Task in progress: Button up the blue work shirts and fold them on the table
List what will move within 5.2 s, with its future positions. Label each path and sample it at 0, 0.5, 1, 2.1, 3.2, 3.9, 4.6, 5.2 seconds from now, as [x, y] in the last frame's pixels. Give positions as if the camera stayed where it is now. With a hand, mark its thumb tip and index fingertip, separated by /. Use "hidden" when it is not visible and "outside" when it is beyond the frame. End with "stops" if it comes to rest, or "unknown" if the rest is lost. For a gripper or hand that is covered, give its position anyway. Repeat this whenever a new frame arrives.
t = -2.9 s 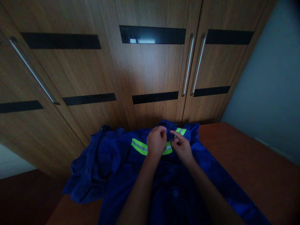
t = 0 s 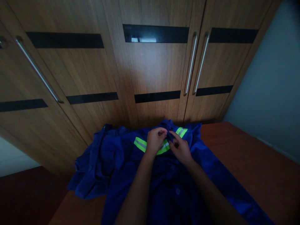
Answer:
blue work shirt with reflective stripe: [173, 176] [174, 176] [174, 176] [174, 177] [177, 177] [174, 163] [174, 177] [174, 181]
left hand: [166, 134]/[168, 133] [168, 133]/[168, 133] [171, 138]/[171, 136] [168, 145]/[170, 146] [154, 129]/[153, 129] [151, 100]/[150, 90] [160, 159]/[161, 148] [154, 170]/[159, 163]
right hand: [170, 143]/[169, 132] [167, 146]/[167, 131] [175, 136]/[173, 135] [171, 134]/[172, 133] [188, 133]/[186, 131] [171, 101]/[168, 91] [171, 148]/[170, 146] [169, 161]/[172, 158]

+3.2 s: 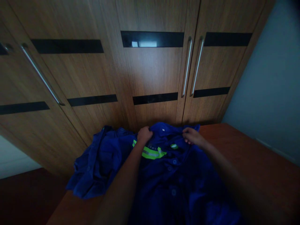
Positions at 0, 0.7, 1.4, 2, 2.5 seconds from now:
blue work shirt with reflective stripe: [173, 178] [170, 164] [171, 178] [170, 182] [170, 187]
left hand: [152, 131]/[151, 131] [148, 102]/[147, 92] [157, 160]/[158, 149] [150, 171]/[155, 163] outside/[147, 213]
right hand: [185, 134]/[183, 132] [168, 103]/[165, 93] [168, 149]/[168, 147] [166, 162]/[169, 159] [170, 162]/[169, 160]

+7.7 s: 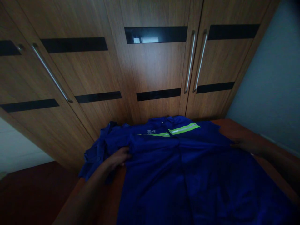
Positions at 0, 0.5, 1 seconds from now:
left hand: [133, 157]/[135, 155] [140, 135]/[140, 136] [133, 143]/[132, 142]

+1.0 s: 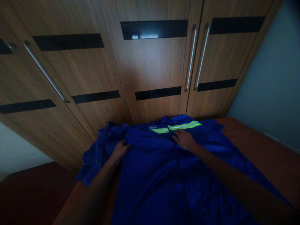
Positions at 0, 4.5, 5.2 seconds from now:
blue work shirt with reflective stripe: [181, 170] [186, 174] [185, 174]
left hand: [132, 144]/[131, 143] [131, 179]/[126, 168] [130, 168]/[127, 155]

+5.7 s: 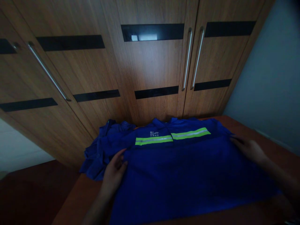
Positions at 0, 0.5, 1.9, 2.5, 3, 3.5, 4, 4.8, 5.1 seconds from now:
blue work shirt with reflective stripe: [181, 167] [180, 167] [182, 170] [184, 171] [185, 171] [186, 171] [187, 171] [187, 169] [187, 169]
left hand: [127, 161]/[125, 150] [127, 164]/[127, 152] [117, 141]/[113, 136] unknown

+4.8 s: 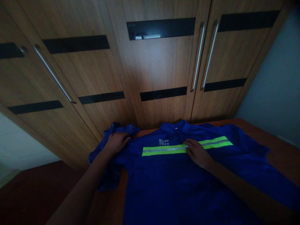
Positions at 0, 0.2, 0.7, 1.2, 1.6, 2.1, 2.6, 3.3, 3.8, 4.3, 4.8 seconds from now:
left hand: [130, 138]/[129, 137] [136, 140]/[131, 143] [131, 135]/[127, 138] [118, 140]/[117, 137] [145, 132]/[145, 128] [157, 179]/[157, 160] [130, 185]/[142, 174] [126, 183]/[136, 180] [154, 185]/[152, 164] [164, 155]/[159, 143] unknown
right hand: [187, 148]/[183, 143] [187, 148]/[183, 144] [187, 148]/[183, 144] [187, 148]/[183, 144] [187, 148]/[183, 144] [187, 148]/[183, 144] [145, 136]/[145, 137] [144, 134]/[143, 132] [145, 150]/[143, 140] [226, 133]/[230, 129] unknown

